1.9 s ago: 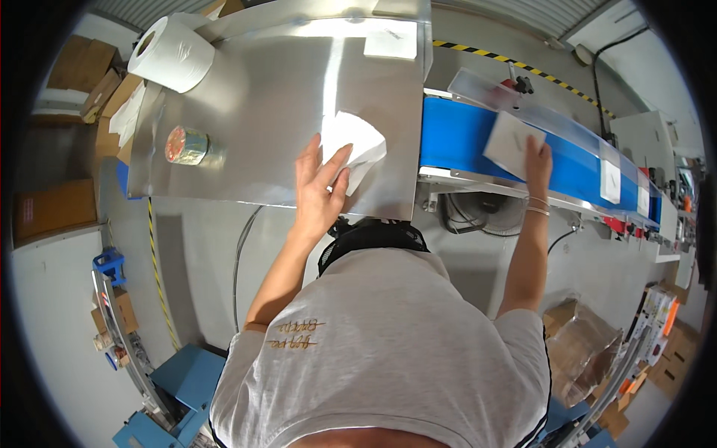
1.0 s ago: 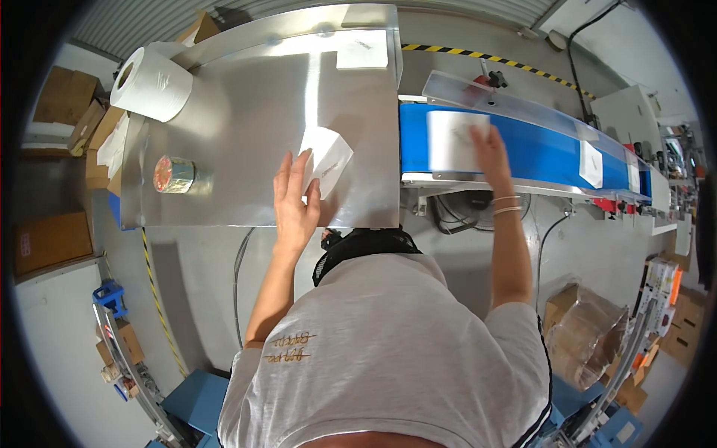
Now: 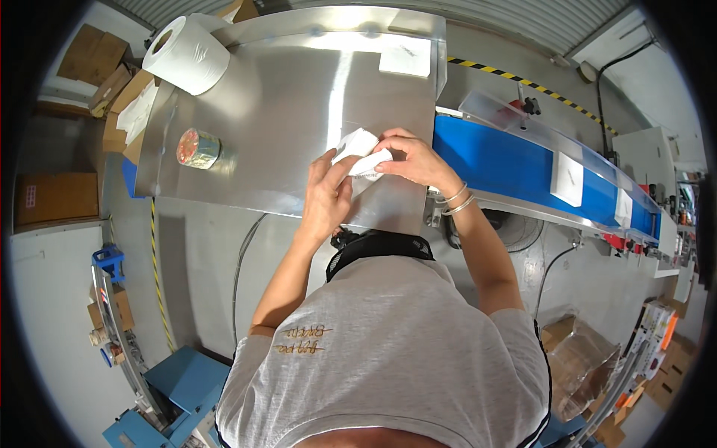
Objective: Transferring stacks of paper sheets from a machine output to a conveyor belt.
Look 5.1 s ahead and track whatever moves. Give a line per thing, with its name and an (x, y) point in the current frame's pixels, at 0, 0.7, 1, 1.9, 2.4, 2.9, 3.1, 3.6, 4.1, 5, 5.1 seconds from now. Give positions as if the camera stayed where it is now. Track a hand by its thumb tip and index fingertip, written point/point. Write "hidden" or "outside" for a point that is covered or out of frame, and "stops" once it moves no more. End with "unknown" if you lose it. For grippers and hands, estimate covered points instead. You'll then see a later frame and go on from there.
small white paper bundle: (371, 165) (547, 164) (634, 188) (634, 188) (634, 188) (634, 188) (634, 188) hidden hidden hidden hidden
small white paper bundle: (355, 144) (364, 147) (475, 175) (564, 159) (597, 166) (597, 166) (597, 166) hidden hidden hidden hidden
left hand: (347, 181)/(356, 158) (337, 168)/(350, 156) (437, 174)/(448, 169) (399, 154)/(402, 142) (380, 146)/(384, 142) (356, 154)/(361, 154) (355, 156)/(360, 155) (383, 155)/(384, 153) (379, 374)/(385, 374) outside outside
right hand: (380, 171)/(378, 153) (547, 152)/(558, 151) (520, 142)/(509, 138) (568, 155)/(578, 157) (481, 232)/(484, 233) (395, 245)/(394, 244) (364, 256)/(364, 257) (339, 305)/(339, 302) (287, 351)/(289, 352) (291, 380)/(290, 378) (303, 403)/(301, 401)

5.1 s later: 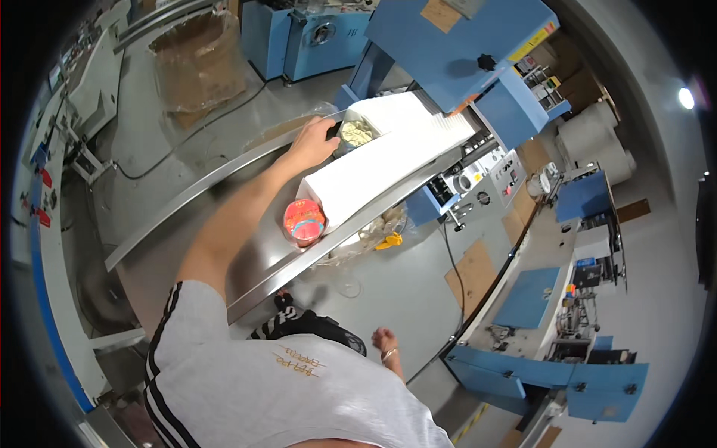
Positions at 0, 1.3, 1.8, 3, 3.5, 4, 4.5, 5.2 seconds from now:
long stack of white paper sheets: (383, 166) (383, 166) (383, 166) (383, 166) (378, 182) (392, 172) (401, 167) (390, 163)
red cylindrical can: (304, 222) (304, 222) (304, 222) (236, 199) stops
left hand: (335, 139)/(330, 124) (367, 151)/(354, 129) (361, 149)/(356, 123) (249, 215)/(231, 195) (332, 254)/(308, 221) (347, 232)/(313, 204) (343, 220)/(314, 198) (347, 221)/(309, 199)
right hand: (379, 327)/(378, 331) (379, 128)/(372, 118) (389, 135)/(389, 119) (337, 243)/(328, 229) (341, 246)/(331, 230) (405, 245)/(402, 233) (425, 196)/(428, 181) (446, 159)/(459, 146)

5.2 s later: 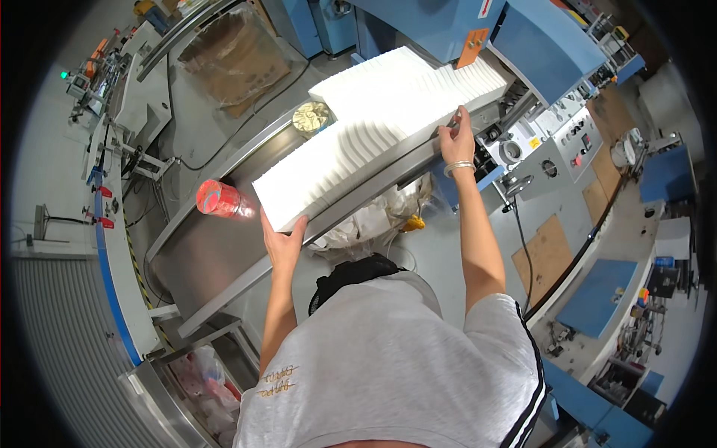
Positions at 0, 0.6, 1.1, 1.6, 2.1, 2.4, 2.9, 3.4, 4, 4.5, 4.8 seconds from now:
long stack of white paper sheets: (364, 143) (360, 149) (356, 148) (353, 161) (364, 151) (333, 178) (251, 228) (256, 222) (250, 217) (256, 212) (256, 211)
red cylindrical can: (222, 200) (222, 200) (222, 200) (222, 200) (222, 200) (222, 200) (222, 200) (213, 205) (235, 139) (377, 128) (392, 134)
left hand: (304, 219)/(266, 201) (300, 222)/(261, 207) (301, 223)/(263, 207) (302, 230)/(265, 214) (291, 203)/(288, 196) (262, 233)/(261, 222) (200, 282)/(198, 273) (207, 271)/(205, 261) (201, 269)/(192, 260) (202, 270)/(200, 262) (202, 273)/(200, 265)
right hand: (442, 127)/(460, 108) (442, 133)/(451, 110) (444, 128)/(447, 112) (421, 126)/(440, 121) (417, 139)/(435, 118) (373, 172)/(389, 149) (274, 211)/(292, 170) (205, 221)/(211, 184) (241, 154)/(234, 105) (375, 136)/(384, 110) (368, 133)/(371, 117)

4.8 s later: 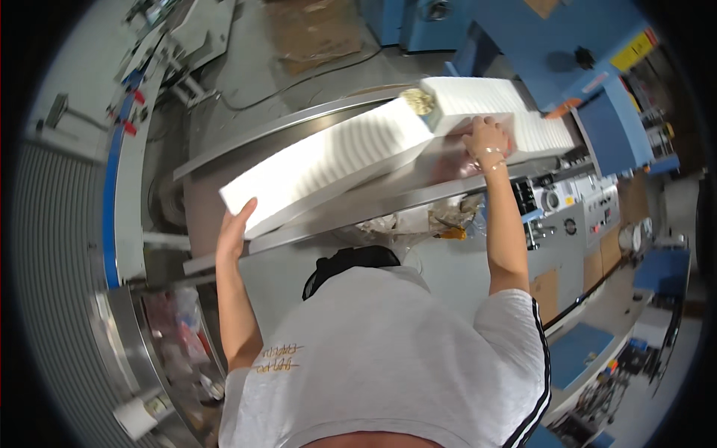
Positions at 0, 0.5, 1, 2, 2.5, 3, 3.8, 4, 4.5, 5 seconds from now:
long stack of white paper sheets: (330, 160) (314, 181) (290, 193) (220, 212) (128, 328) (142, 375) (134, 360) (137, 358) (139, 368) (127, 366)
red cylindrical can: (493, 143) (464, 190) (464, 190) (464, 190) (464, 190) (464, 190) (464, 190) (464, 190) (464, 190) hidden
left hand: (254, 201)/(246, 194) (240, 214)/(240, 213) (232, 219)/(235, 205) (181, 256)/(174, 231) (130, 362)/(127, 353) (154, 405)/(162, 400) (123, 325)/(138, 322) (124, 302)/(139, 301) (122, 316)/(135, 318) (114, 320)/(108, 326)
right hand: (468, 133)/(474, 121) (401, 126)/(416, 142) (366, 169)/(393, 175) (285, 188)/(296, 158) (128, 292)/(125, 270) (123, 343)/(124, 340) (138, 392)/(138, 392) (151, 398)/(155, 404) (116, 363)/(115, 371) (125, 324)/(122, 327)

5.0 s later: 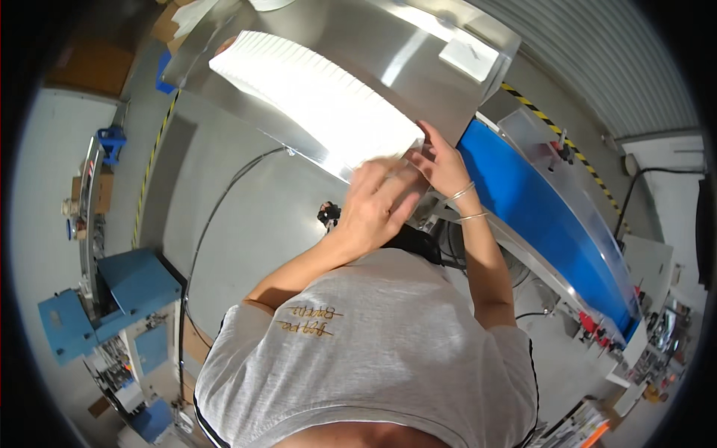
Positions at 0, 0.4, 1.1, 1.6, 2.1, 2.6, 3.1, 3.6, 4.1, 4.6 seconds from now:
long stack of white paper sheets: (319, 103) (322, 95) (337, 87) (347, 99) (328, 88) (341, 92) (327, 89) (326, 94) (318, 90) (317, 83)
small white paper bundle: hidden hidden (498, 163) (540, 195) (631, 285) (631, 285) (631, 285) (631, 285) hidden hidden
small white paper bundle: hidden hidden hidden hidden (454, 158) (546, 202) (620, 294) stops
small white paper bundle: hidden hidden hidden hidden hidden hidden (471, 163) (614, 303) stops
small white paper bundle: hidden hidden hidden hidden hidden hidden hidden (418, 146) (494, 174) (587, 267)
left hand: (412, 196)/(415, 169) (389, 166)/(400, 139) (402, 168)/(410, 151) (399, 159)/(414, 140) (399, 166)/(406, 139) (389, 150)/(406, 135) (387, 150)/(401, 132) (378, 151)/(392, 140) (369, 141)/(381, 124) (378, 145)/(392, 130)
right hand: (408, 155)/(419, 123) (414, 159)/(420, 124) (430, 165)/(435, 147) (539, 193)/(560, 198) (426, 169)/(429, 146) (543, 187)/(565, 190) (445, 158)/(447, 147) (492, 176)/(512, 159) (510, 172)/(512, 174) (413, 154)/(419, 128)

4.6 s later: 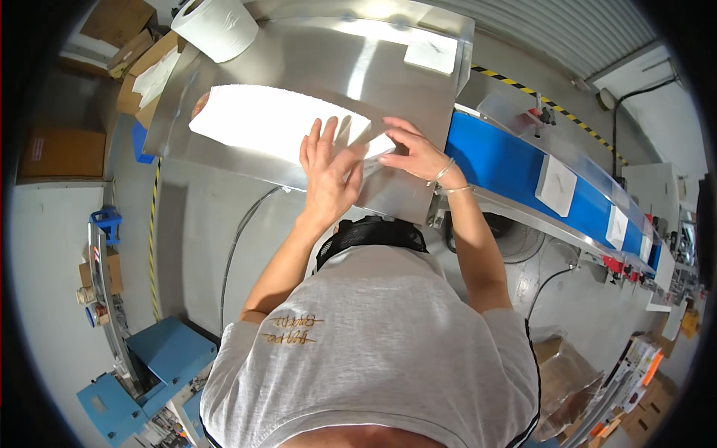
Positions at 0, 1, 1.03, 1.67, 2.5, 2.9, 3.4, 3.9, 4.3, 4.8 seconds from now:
small white paper bundle: (379, 146) (552, 186) (552, 186) (552, 186) (552, 186) (552, 186) hidden hidden hidden hidden
small white paper bundle: hidden (393, 160) (408, 156) (631, 235) (631, 235) (631, 235) (631, 235) (631, 235) hidden hidden
small white paper bundle: hidden hidden hidden hidden (472, 142) (599, 221) stops
small white paper bundle: hidden hidden hidden hidden hidden (361, 141) (459, 139) (520, 166) stops
small white paper bundle: hidden hidden hidden hidden hidden hidden hidden (354, 142) (486, 149) (561, 186)
left hand: (351, 161)/(359, 144) (333, 155)/(336, 136) (331, 152)/(334, 133) (328, 158)/(337, 143) (327, 147)/(333, 127) (333, 151)/(344, 138) (312, 149)/(317, 131) (327, 152)/(331, 131) (309, 147)/(316, 130) (324, 146)/(325, 125)
right hand: (387, 160)/(385, 133) (418, 140)/(417, 134) (429, 134)/(430, 133) (407, 141)/(411, 115) (478, 136)/(482, 138) (439, 147)/(449, 114) (477, 134)/(486, 136) (370, 149)/(368, 125) (498, 145)/(516, 144) (378, 143)/(377, 125)

